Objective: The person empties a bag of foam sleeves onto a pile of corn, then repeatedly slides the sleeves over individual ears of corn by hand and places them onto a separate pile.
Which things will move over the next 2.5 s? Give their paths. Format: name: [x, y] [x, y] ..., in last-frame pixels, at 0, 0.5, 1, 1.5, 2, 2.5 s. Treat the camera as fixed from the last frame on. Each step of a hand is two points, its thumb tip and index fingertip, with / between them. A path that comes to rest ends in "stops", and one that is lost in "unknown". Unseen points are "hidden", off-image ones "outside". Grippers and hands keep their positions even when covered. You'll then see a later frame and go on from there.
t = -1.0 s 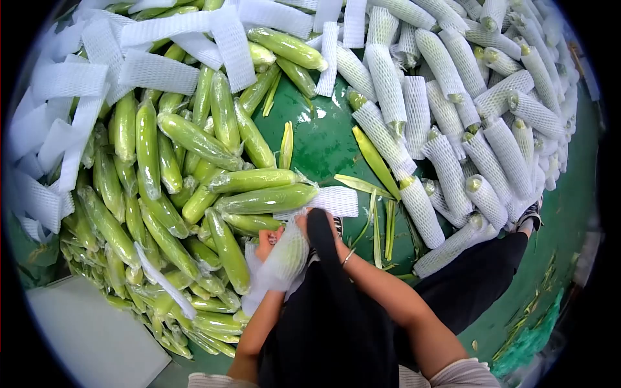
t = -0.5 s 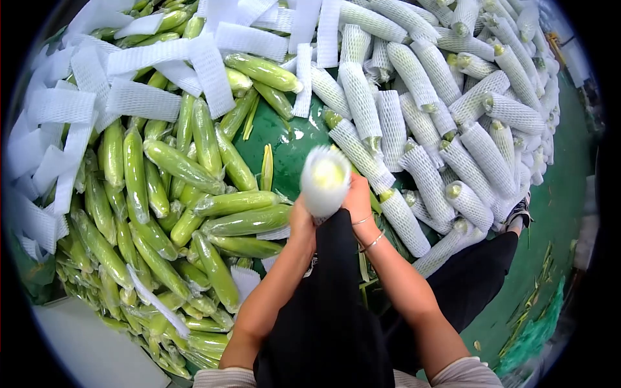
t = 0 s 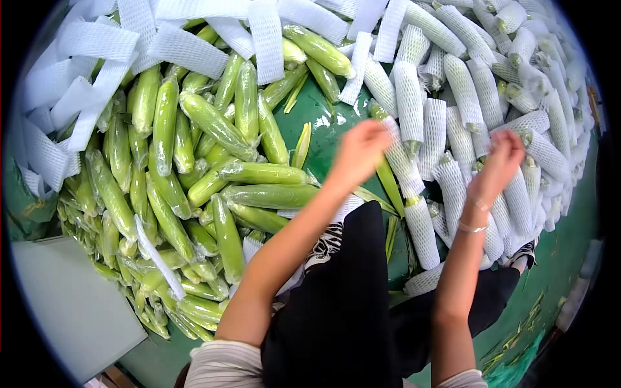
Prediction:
ear of corn in white foam sleeve: [396, 141] [430, 108] stops
white foam net sleeve: [347, 207] [325, 215] [361, 203] [394, 184] [332, 231] [345, 231]
plastic-wrapped green ear of corn: [272, 196] [272, 196] [272, 196] [272, 196] [272, 196] [341, 202]
left hand: [388, 136]/[388, 131] [279, 213]/[281, 212] [359, 223]/[365, 213] [312, 187]/[326, 179] [305, 211]/[305, 212] [333, 202]/[347, 208]
right hand: [498, 139]/[495, 131] [345, 209]/[349, 189] [371, 238]/[377, 222] [366, 172]/[362, 167] [341, 199]/[340, 204] [355, 196]/[361, 205]

